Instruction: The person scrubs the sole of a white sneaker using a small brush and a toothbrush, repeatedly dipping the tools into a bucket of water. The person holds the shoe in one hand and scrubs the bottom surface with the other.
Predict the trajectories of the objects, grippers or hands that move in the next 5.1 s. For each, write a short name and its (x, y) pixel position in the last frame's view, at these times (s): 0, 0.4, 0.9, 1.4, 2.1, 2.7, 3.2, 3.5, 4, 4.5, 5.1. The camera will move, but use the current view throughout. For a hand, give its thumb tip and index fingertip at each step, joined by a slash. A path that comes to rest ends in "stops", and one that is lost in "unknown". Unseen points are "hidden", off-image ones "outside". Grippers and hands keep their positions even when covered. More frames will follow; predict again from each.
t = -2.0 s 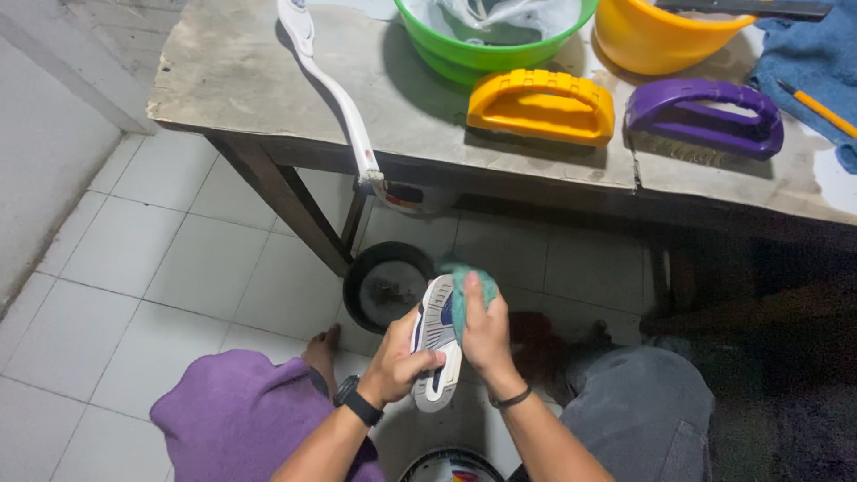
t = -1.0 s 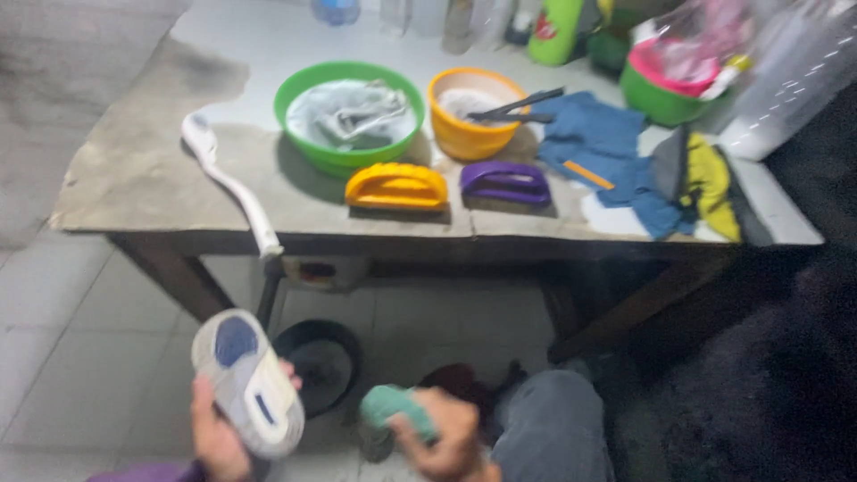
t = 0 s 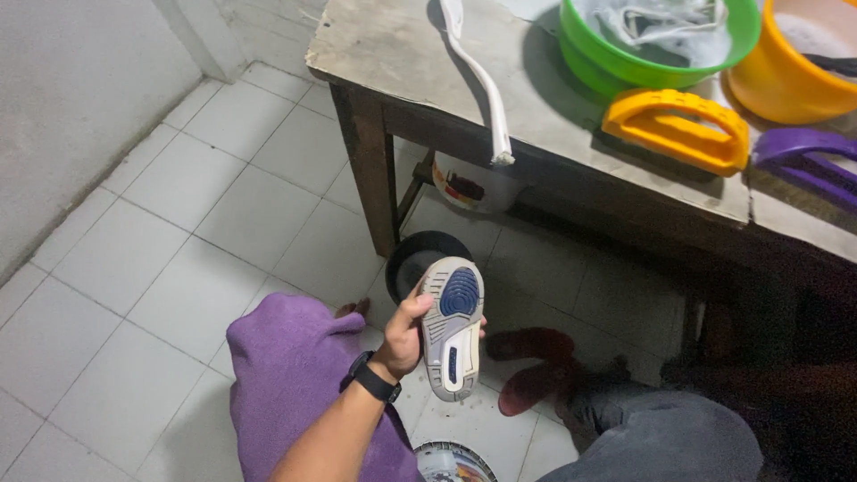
small white sneaker with grey and navy sole: (453, 328) (465, 336) (478, 338) (468, 361) (471, 351) (470, 364) (470, 365) (467, 362) (465, 363) (468, 366) (463, 360)
thin yellow-handled pick tool: (609, 278) (501, 304) (510, 301) (510, 317) (501, 318) (499, 317) (499, 327) (493, 322) (496, 326) (489, 327) (495, 313)
left hand: (434, 301)/(456, 261) (475, 321)/(477, 276) (488, 324)/(492, 283) (487, 342)/(507, 315) (468, 294)/(500, 305) (477, 329)/(489, 315) (473, 306)/(482, 333) (469, 304)/(481, 327) (466, 303)/(477, 329) (472, 320)/(469, 334) (462, 302)/(463, 323)

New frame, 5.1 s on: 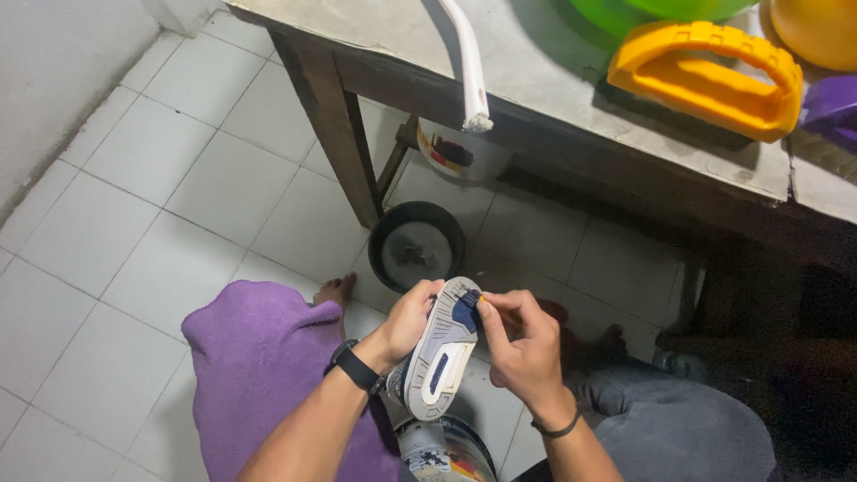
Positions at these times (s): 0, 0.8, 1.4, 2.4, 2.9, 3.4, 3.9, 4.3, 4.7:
small white sneaker with grey and navy sole: (443, 348) (445, 353) (461, 355) (461, 356) (452, 346) stops
thin yellow-handled pick tool: (478, 296) (471, 311) (528, 298) (543, 277) (484, 316) (477, 313) (471, 310) (483, 317) (481, 313)
left hand: (442, 284)/(443, 308) (449, 308)/(454, 311) (465, 280)/(492, 318) (474, 292)/(500, 310) (448, 281)/(467, 303) (449, 283)/(464, 312) (453, 290)/(456, 320) (448, 279)/(467, 306) (452, 281)/(459, 315)
right hand: (483, 310)/(482, 303) (475, 320)/(477, 324) (491, 314)/(519, 290) (512, 283)/(539, 269) (491, 321)/(491, 316) (483, 323)/(485, 317) (474, 322)/(476, 315) (489, 320)/(489, 319) (485, 320)/(486, 319)

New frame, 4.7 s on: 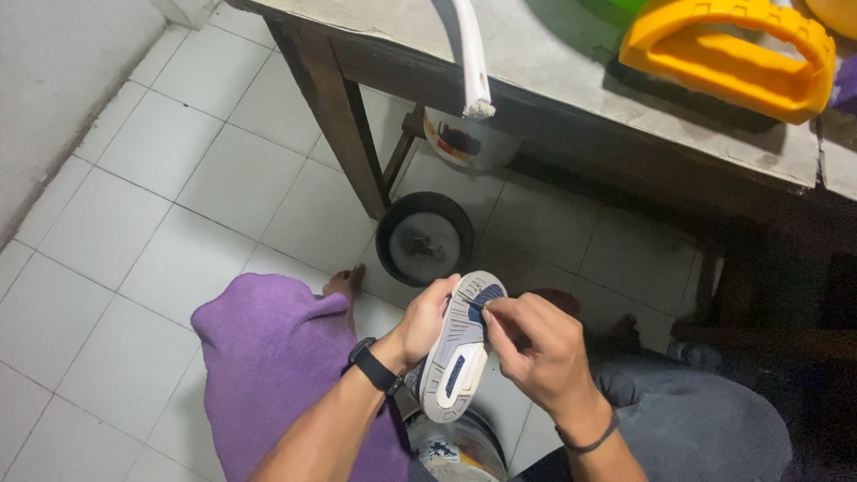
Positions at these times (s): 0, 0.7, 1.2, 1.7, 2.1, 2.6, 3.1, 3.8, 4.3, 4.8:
small white sneaker with grey and navy sole: (458, 345) (458, 336) (461, 332) (457, 326) (457, 325) (460, 312) (463, 302) (463, 307) (460, 310) (456, 312)
thin yellow-handled pick tool: (483, 307) (476, 312) (484, 314) (477, 309) (476, 311) (499, 316) (494, 318) (517, 317) (490, 320) (497, 308)
left hand: (455, 274)/(462, 308) (451, 268)/(470, 301) (456, 271)/(453, 301) (442, 262)/(470, 273) (450, 266)/(458, 286) (431, 256)/(469, 256) (432, 263)/(457, 251) (423, 257)/(460, 248) stops

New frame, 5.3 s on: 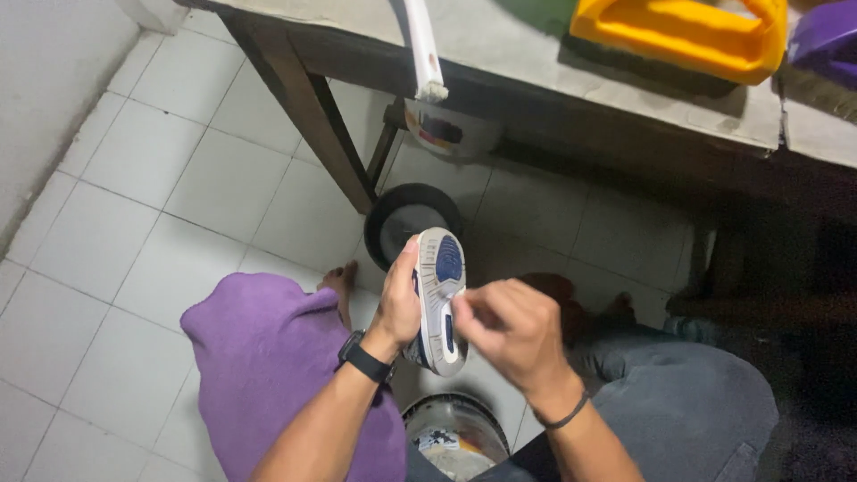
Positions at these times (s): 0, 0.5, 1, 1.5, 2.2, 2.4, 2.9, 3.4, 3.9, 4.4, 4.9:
small white sneaker with grey and navy sole: (439, 301) (433, 298) (433, 307) (436, 309) (432, 300) (430, 300) (431, 290) (431, 290) (432, 293) (413, 273) (411, 278)
thin yellow-handled pick tool: (457, 295) (451, 310) (452, 312) (469, 302) (475, 292) (477, 283) (457, 315) (441, 328) (445, 330) (458, 328) (455, 320)
left hand: (408, 245)/(445, 244) (402, 240)/(433, 237) (412, 240)/(451, 247) (428, 244)/(455, 259) (414, 237)/(444, 251) (414, 239)/(443, 251) (411, 234)/(437, 229) (407, 238)/(430, 250) (404, 236)/(427, 255) (368, 241)/(400, 226) (373, 234)/(404, 246)
right hand: (459, 300)/(469, 310) (460, 302)/(465, 308) (455, 308)/(461, 309) (473, 300)/(481, 298) (477, 293)/(486, 297) (477, 289)/(487, 292) (460, 313)/(469, 316) (442, 329)/(456, 331) (452, 326)/(464, 330) (459, 330)/(477, 338) (460, 314)/(473, 322)

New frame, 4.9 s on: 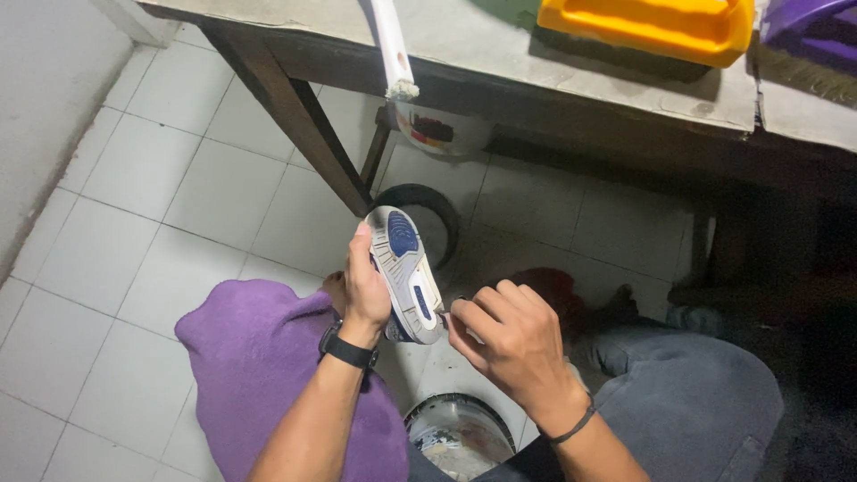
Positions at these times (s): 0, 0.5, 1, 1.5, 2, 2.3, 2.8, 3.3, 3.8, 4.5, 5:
small white sneaker with grey and navy sole: (404, 274) (402, 273) (405, 274) (412, 280) (414, 280) (405, 276) (383, 276) (383, 273) (385, 275) (395, 278) (423, 303)
thin yellow-handled pick tool: (447, 315) (474, 312) (452, 321) (468, 309) (480, 312) (471, 305) (465, 329) (468, 320) (497, 307) (504, 304) (459, 294)
left hand: (364, 231)/(397, 243) (354, 234)/(385, 227) (359, 231)/(394, 232) (372, 237)/(405, 231) (384, 265)/(400, 219) (369, 264)/(390, 214) (314, 261)/(356, 226) (318, 270)/(351, 233) (318, 265)/(356, 239) (330, 268)/(365, 235) (378, 280)/(417, 245)
right hand: (453, 309)/(466, 316) (460, 309)/(471, 313) (455, 317)/(466, 319) (461, 303)/(471, 312) (462, 306)/(473, 318) (461, 302)/(467, 312) (450, 330)/(457, 326) (460, 314)/(472, 325) (473, 291)/(480, 302) (475, 294)/(484, 302) (465, 300)/(470, 299)

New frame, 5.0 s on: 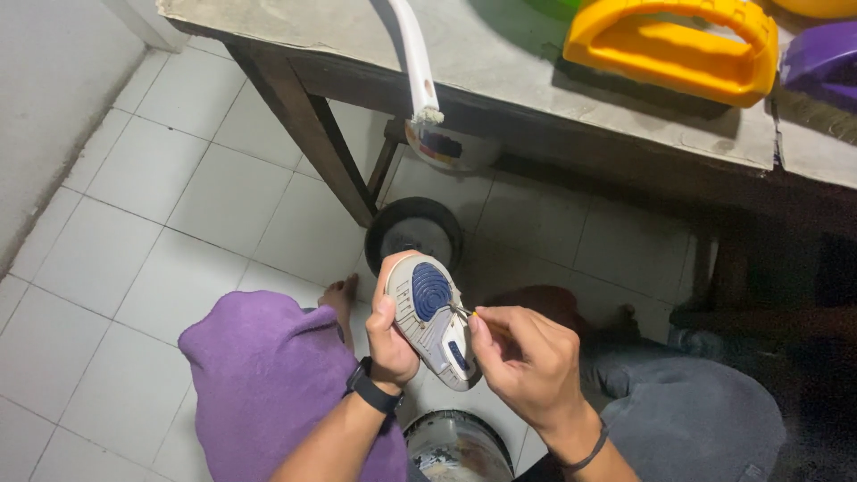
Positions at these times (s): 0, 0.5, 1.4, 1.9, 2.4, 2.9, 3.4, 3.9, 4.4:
small white sneaker with grey and navy sole: (434, 321) (437, 309) (435, 309) (440, 313) (440, 327) (449, 338) (452, 334) (435, 356) (420, 354)
thin yellow-handled pick tool: (470, 313) (491, 330) (491, 336) (486, 327) (472, 301) (480, 295) (496, 317) (481, 299) (503, 292)
left hand: (390, 298)/(428, 262) (407, 310)/(423, 269) (413, 312)/(419, 266) (421, 307)/(427, 270) (407, 290)/(441, 272) (424, 289)/(461, 283) (435, 296)/(460, 280) (437, 290)/(472, 298) (429, 283)/(452, 305)
right hand: (476, 320)/(480, 318) (475, 320)/(483, 331) (472, 316)/(480, 337) (470, 311)/(479, 326) (472, 310)/(479, 326) (481, 303)/(493, 326) (479, 302)/(486, 314) (481, 307)/(487, 325) (505, 302)/(506, 303)

